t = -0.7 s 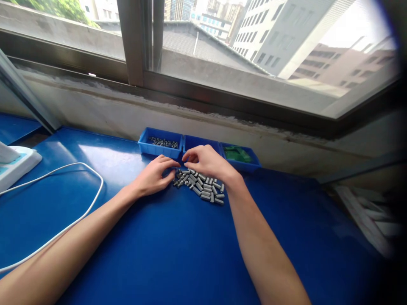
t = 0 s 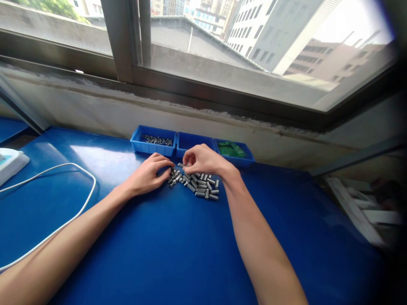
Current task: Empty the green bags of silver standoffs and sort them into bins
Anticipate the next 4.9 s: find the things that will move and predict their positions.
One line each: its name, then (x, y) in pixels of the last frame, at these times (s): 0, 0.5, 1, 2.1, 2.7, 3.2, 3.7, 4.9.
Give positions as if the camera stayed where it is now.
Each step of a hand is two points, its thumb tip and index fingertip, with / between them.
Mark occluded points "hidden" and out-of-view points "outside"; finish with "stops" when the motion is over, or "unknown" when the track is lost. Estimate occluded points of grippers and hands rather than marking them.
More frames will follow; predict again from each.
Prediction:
long silver standoff: (181, 165) (193, 151) (191, 146) stops
short silver standoff: hidden hidden hidden hidden hidden (176, 171) (174, 159) hidden
left hand: (171, 170)/(176, 168) (169, 170)/(178, 169) (171, 169)/(172, 168) (176, 158)/(175, 160) (173, 154)/(172, 153) (177, 172)/(178, 171) (178, 162)/(174, 163) (175, 172)/(174, 169)
right hand: (186, 171)/(186, 169) (194, 156)/(196, 154) (197, 155)/(197, 158) (199, 166)/(196, 169) (189, 172)/(186, 170) stops

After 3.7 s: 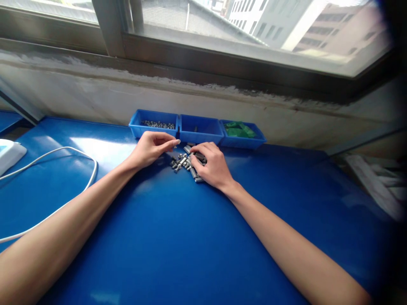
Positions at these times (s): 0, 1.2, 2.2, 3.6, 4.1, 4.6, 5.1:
small bunch of short silver standoffs: hidden hidden hidden (178, 153) (179, 140) (176, 134) hidden
left hand: (183, 144)/(178, 146) (180, 156)/(179, 153) (180, 152)/(180, 149) (178, 154)/(180, 154) (182, 140)/(180, 143) (178, 132)/(176, 130) (168, 125)/(166, 114)

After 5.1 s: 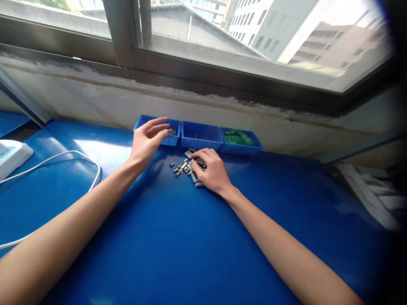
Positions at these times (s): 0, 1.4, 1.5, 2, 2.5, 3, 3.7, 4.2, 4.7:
small bunch of short silver standoffs: hidden (176, 166) (176, 163) (173, 158) (178, 154) (163, 127) hidden hidden hidden
short silver standoff: hidden hidden hidden hidden (174, 161) (174, 161) (174, 158) (185, 150) (158, 126)
left hand: (171, 132)/(169, 121) (176, 170)/(178, 163) (176, 165)/(178, 164) (174, 161)/(175, 161) (182, 156)/(178, 158) (169, 125)/(164, 128) (172, 159)/(176, 159) (186, 155)/(186, 150) (163, 122)/(158, 125)

